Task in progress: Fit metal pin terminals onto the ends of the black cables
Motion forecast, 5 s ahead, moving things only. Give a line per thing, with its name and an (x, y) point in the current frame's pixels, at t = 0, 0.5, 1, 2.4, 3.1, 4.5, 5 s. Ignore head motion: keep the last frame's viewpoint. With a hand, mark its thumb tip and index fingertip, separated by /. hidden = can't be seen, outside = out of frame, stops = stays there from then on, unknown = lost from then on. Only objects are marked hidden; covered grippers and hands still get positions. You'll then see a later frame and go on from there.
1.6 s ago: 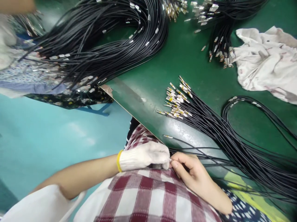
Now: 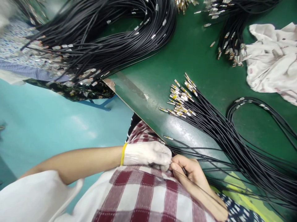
black cable with metal pin terminal: (172, 162) (165, 142) hidden hidden hidden hidden hidden
black cable with metal pin terminal: (173, 139) (173, 139) (176, 148) (177, 151) (185, 151) hidden hidden
black cable with metal pin terminal: hidden hidden hidden hidden hidden (193, 117) (184, 146)
left hand: (178, 161)/(163, 169) (160, 138)/(152, 147) (167, 143)/(163, 151) (172, 150)/(174, 150) (184, 153)/(183, 151) (167, 134)/(170, 137) (172, 135)/(174, 143)
right hand: (170, 162)/(174, 176) (177, 151)/(178, 144) (180, 151)/(179, 150) (176, 154)/(178, 166) (182, 152)/(180, 168) (197, 120)/(195, 117) (189, 147)/(185, 150)

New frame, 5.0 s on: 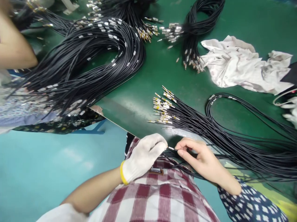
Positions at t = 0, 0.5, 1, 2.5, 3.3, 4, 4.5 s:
black cable with metal pin terminal: (174, 149) (168, 154) (166, 156) (168, 175) (166, 171) stops
left hand: (161, 142)/(165, 149) (160, 148)/(162, 157) (162, 152)/(155, 162) (169, 172)/(158, 187) (176, 125)/(197, 146) (176, 127)/(192, 142) (177, 129)/(192, 142)
right hand: (178, 149)/(176, 153) (168, 154)/(170, 164) (167, 157)/(170, 167) (166, 176)/(172, 191) (164, 171)/(169, 187) stops

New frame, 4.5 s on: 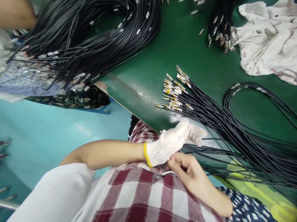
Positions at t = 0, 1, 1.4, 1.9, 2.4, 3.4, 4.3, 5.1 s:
black cable with metal pin terminal: hidden hidden (191, 126) (185, 137) (179, 139) (182, 137) (180, 141) (177, 141)
left hand: (189, 118)/(204, 134) (165, 118)/(169, 122) (165, 128)/(167, 136) (176, 135)/(174, 143) (168, 134)/(170, 143) (176, 135)/(179, 136) (170, 137)/(172, 144) (173, 139)/(172, 147)
right hand: (167, 159)/(173, 174) (184, 139)/(181, 132) (199, 125)/(200, 125) (195, 131)/(201, 122) (184, 140)/(181, 147) (185, 139)/(182, 144) (181, 140)/(179, 154) (176, 142)/(177, 153)

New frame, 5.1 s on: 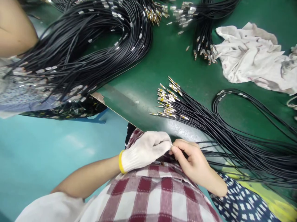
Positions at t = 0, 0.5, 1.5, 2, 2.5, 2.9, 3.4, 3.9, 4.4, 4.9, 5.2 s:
black cable with metal pin terminal: (172, 146) (173, 154) (178, 153) hidden hidden hidden hidden hidden hidden hidden hidden
black cable with metal pin terminal: hidden hidden hidden hidden (179, 147) (174, 148) (171, 149) stops
left hand: (168, 144)/(167, 153) (175, 152)/(169, 162) (180, 151)/(173, 161) (164, 140)/(167, 140) (168, 138)/(167, 148) (168, 144)/(166, 153) (168, 145)/(162, 153) (171, 146)/(165, 154) stops
right hand: (171, 147)/(173, 158) (174, 155)/(175, 167) (178, 153)/(179, 166) (173, 157)/(170, 145) (183, 148)/(187, 153) (174, 147)/(177, 156) (172, 148)/(175, 158) (174, 150)/(175, 159) (172, 150)/(171, 160) stops

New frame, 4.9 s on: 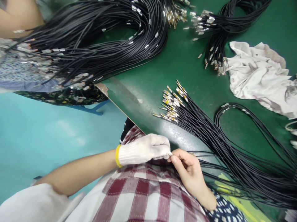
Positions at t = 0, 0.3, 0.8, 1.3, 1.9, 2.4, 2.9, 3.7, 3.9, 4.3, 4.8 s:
black cable with metal pin terminal: (161, 117) (161, 117) (161, 117) (161, 117) (163, 117) (159, 130) (156, 135) (157, 138) (157, 140) (155, 153) (154, 156)
left hand: (170, 151)/(164, 157) (170, 151)/(165, 158) (169, 151)/(165, 158) (168, 146)/(163, 155) (152, 130)/(154, 136) (148, 131)/(146, 141) (149, 131)/(147, 140) (152, 137)/(151, 146) (155, 136)/(152, 147) (154, 150)/(148, 164) (153, 155)/(146, 167)
right hand: (170, 155)/(168, 164) (171, 155)/(168, 166) (171, 155)/(168, 165) (171, 154)/(166, 160) (178, 124)/(179, 125) (181, 138)/(182, 141) (166, 148)/(170, 140) (157, 140)/(158, 152) (158, 141)/(160, 154) (156, 156)/(159, 172) (156, 161)/(160, 175)

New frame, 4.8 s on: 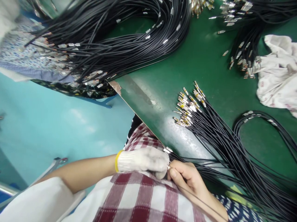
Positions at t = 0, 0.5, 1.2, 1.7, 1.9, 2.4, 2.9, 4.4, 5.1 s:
black cable with metal pin terminal: (169, 167) (168, 166) (172, 158) (186, 145) (189, 148) (188, 150) (191, 148) (182, 150) (181, 146)
left hand: (169, 167)/(159, 175) (169, 164)/(159, 172) (171, 154)/(167, 163) (185, 144)/(187, 143) (187, 143)/(188, 145) (187, 144)/(187, 149) (188, 148)/(190, 148) (181, 139)/(181, 143) (180, 139)/(180, 146)
right hand: (169, 170)/(172, 184) (168, 168)/(171, 183) (172, 160)/(168, 169) (182, 151)/(177, 164) (182, 150)/(175, 161) (182, 149)/(177, 161) (187, 150)/(183, 164) (183, 153)/(173, 159) (181, 148)/(173, 156)

